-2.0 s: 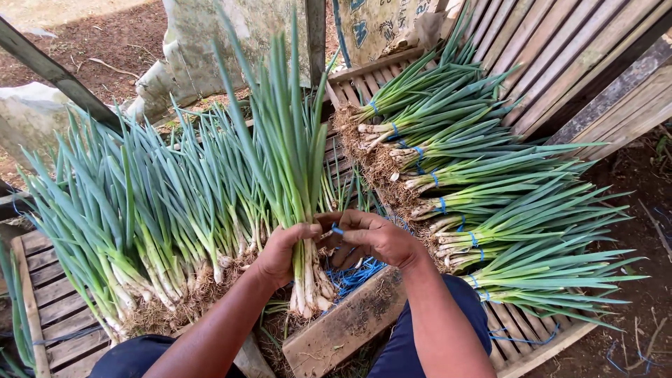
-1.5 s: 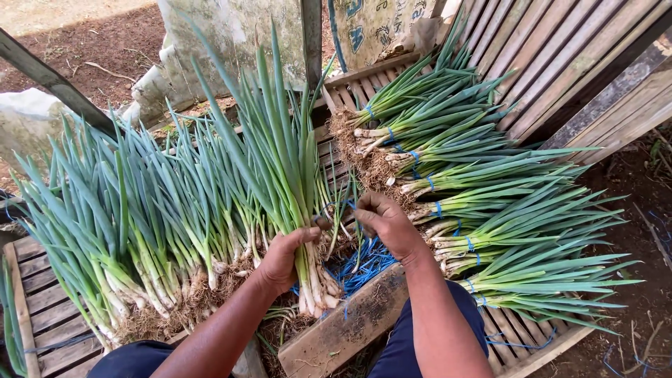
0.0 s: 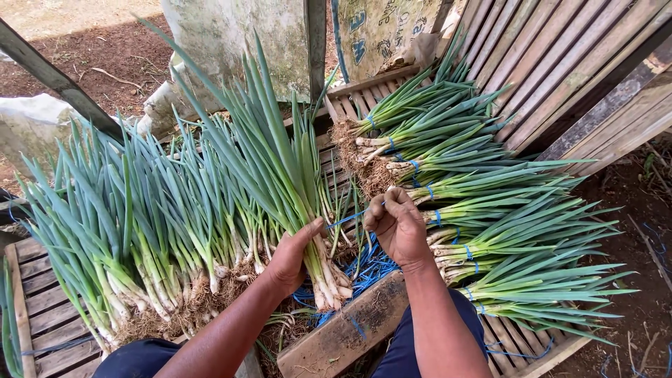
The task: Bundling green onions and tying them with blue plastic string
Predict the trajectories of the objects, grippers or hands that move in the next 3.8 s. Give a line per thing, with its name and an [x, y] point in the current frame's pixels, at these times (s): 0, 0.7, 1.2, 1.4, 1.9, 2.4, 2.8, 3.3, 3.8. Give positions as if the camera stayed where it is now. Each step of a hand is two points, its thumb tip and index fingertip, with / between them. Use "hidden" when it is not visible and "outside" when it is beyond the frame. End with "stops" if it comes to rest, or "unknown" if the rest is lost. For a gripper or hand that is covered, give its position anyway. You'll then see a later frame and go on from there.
bunch of green onions: [281, 184] [299, 187] [298, 186] [284, 187] [245, 187] [215, 206] [273, 200] [296, 191] [311, 218]
piece of blue plastic string: [346, 219] [353, 221] [346, 221] [343, 214] [340, 211] [288, 224] [319, 230] [326, 237] [335, 266]
left hand: [323, 224]/[323, 234] [325, 228]/[328, 238] [318, 226]/[331, 243] [311, 222]/[323, 234] [319, 215]/[313, 216] [272, 194]/[296, 194] [312, 206]/[325, 229] [324, 235]/[314, 236] [337, 262]/[332, 262]
right hand: [387, 202]/[388, 202] [410, 191]/[412, 193] [380, 200]/[380, 202] [383, 196]/[384, 199] [388, 201]/[393, 204] [300, 276]/[304, 280] [331, 229]/[329, 229] [342, 224]/[348, 226] [342, 251]/[348, 255]

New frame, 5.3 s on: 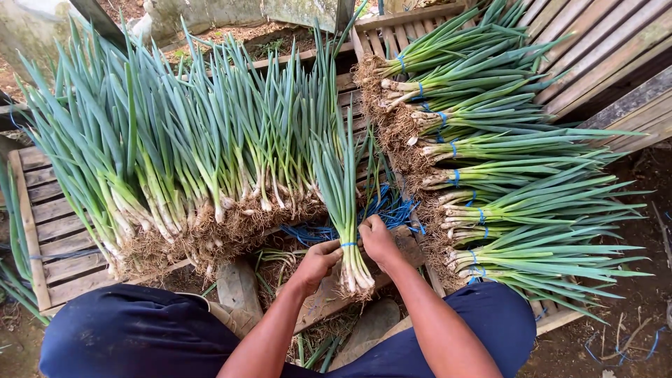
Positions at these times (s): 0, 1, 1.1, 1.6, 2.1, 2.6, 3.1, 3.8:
bunch of green onions: [340, 200] [332, 199] [333, 198] [333, 198] [328, 194] [329, 195] stops
piece of blue plastic string: [349, 245] [339, 253] [338, 253] [346, 251] [337, 244] [340, 246] hidden hidden
left hand: [343, 253]/[345, 240] [331, 254]/[331, 256] [327, 257]/[327, 257] [338, 253]/[335, 256] [335, 257]/[341, 243] [342, 253]/[344, 242] [338, 251]/[342, 248] [336, 249]/[337, 250]
right hand: [365, 228]/[362, 231] [346, 246]/[349, 247] [348, 247]/[352, 247] [352, 237]/[353, 239] [342, 236]/[346, 240] [336, 253]/[343, 253] [335, 250]/[333, 236] [340, 246]/[342, 248]

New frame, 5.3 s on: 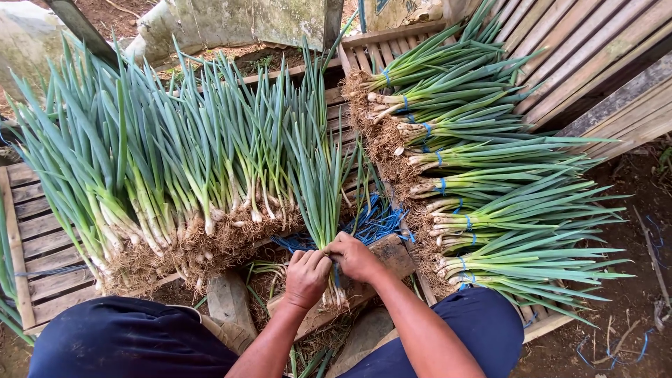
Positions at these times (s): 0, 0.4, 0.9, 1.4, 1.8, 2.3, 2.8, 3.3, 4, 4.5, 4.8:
piece of blue plastic string: [336, 270] [329, 255] [326, 258] [325, 260] [323, 258] [324, 261] [322, 261] [318, 263] hidden hidden hidden
left hand: [330, 257]/[325, 268] [324, 255]/[319, 260] [319, 259]/[317, 261] [310, 261]/[310, 262] [308, 271]/[316, 271] [319, 271]/[325, 267] [311, 268]/[317, 266] [310, 266]/[316, 262] [328, 263]/[331, 258] [321, 259]/[324, 259] [326, 261]/[327, 262]
right hand: [330, 254]/[327, 258] [338, 249]/[342, 253] [332, 247]/[331, 254] [335, 246]/[335, 253] [331, 243]/[332, 252] [326, 245]/[329, 256] [327, 247]/[331, 257] [325, 263]/[330, 265] [327, 247]/[331, 254] [326, 263]/[323, 253] [325, 260]/[329, 256]

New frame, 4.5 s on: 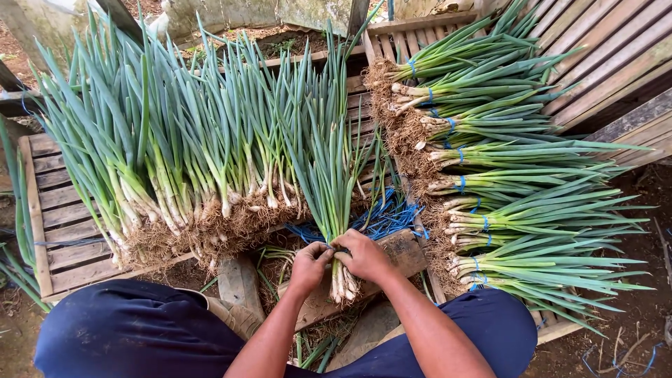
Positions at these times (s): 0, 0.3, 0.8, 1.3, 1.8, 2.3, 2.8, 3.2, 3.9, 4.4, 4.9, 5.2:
bunch of green onions: [330, 204] [330, 205] [334, 205] [334, 204] [334, 203] [334, 206] [333, 204] [333, 206] [334, 203] [328, 193] [305, 182] [287, 186]
left hand: [332, 252]/[335, 252] [337, 254]/[338, 255] [341, 256]/[336, 260] [339, 256]/[339, 255] [342, 256]/[340, 253] [339, 256]/[341, 254] [340, 252]/[340, 251] [338, 253]/[339, 253] [326, 238]/[324, 240] [350, 234]/[333, 214] [284, 229]/[292, 185] [249, 226]/[267, 186]
right hand: [337, 256]/[334, 246] [336, 253]/[341, 250] [338, 257]/[340, 259] [344, 254]/[341, 253] [344, 251]/[343, 250] [340, 251]/[341, 251] [341, 252]/[344, 252] [351, 252]/[351, 253] [339, 247]/[356, 234] [325, 255]/[336, 236] [387, 197]/[388, 196] [379, 204]/[382, 183]

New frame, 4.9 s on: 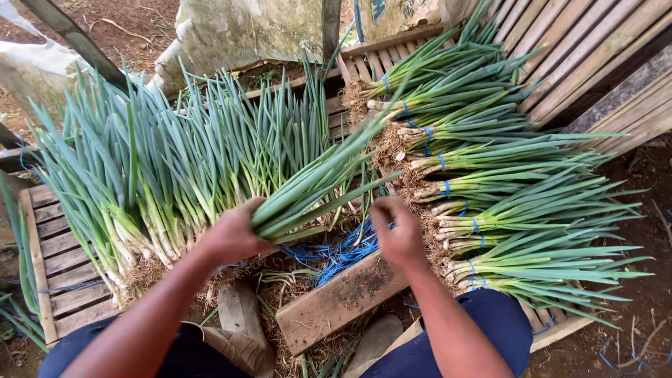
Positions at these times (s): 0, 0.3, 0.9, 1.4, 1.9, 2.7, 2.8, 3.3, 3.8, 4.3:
bunch of green onions: [289, 205] [273, 211] [281, 212] [288, 214] [271, 216] [272, 220] [273, 220] [267, 219] [267, 222] [260, 224]
piece of blue plastic string: hidden hidden hidden [189, 251] [190, 231] [186, 236] [189, 236] hidden hidden hidden
left hand: [271, 253]/[277, 209] [237, 254]/[253, 213] [250, 248]/[264, 212] [264, 240]/[273, 206] [250, 227]/[259, 213] [241, 241]/[254, 211] [242, 242]/[254, 213] [239, 243]/[255, 208] [235, 249]/[256, 209] [228, 243]/[248, 212]
right hand: [369, 211]/[370, 209] [362, 218]/[362, 198] [369, 208]/[361, 208] [380, 212]/[372, 213] [385, 219]/[383, 219] [363, 217]/[369, 209] [362, 215]/[372, 199] [396, 196]/[397, 200] [358, 220]/[357, 215] [383, 214]/[380, 214]

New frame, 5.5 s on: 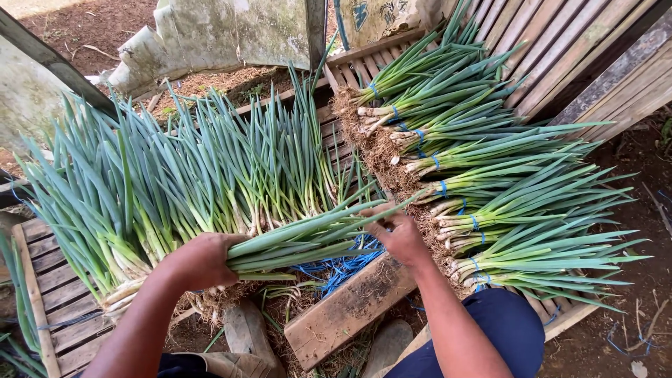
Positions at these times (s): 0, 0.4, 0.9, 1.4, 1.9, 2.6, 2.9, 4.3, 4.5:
bunch of green onions: [262, 252] [264, 254] [267, 254] [265, 260] [257, 252] [252, 205] [266, 187] [303, 178] [282, 178]
piece of blue plastic string: hidden hidden hidden hidden hidden [201, 285] [279, 265] hidden hidden
left hand: [227, 279]/[249, 244] [228, 279]/[248, 247] [230, 278]/[257, 248] [231, 277]/[256, 247] [222, 277]/[244, 247] [242, 259]/[251, 226] [285, 220]/[282, 196] [333, 207]/[305, 196] [307, 190]/[273, 178]
right hand: [363, 225]/[361, 219] [359, 234]/[357, 231] [356, 229]/[354, 226] [385, 215]/[384, 221] [362, 225]/[359, 224] [367, 242]/[374, 226] [320, 254]/[324, 234] [302, 252]/[320, 209] [298, 266]/[307, 220]

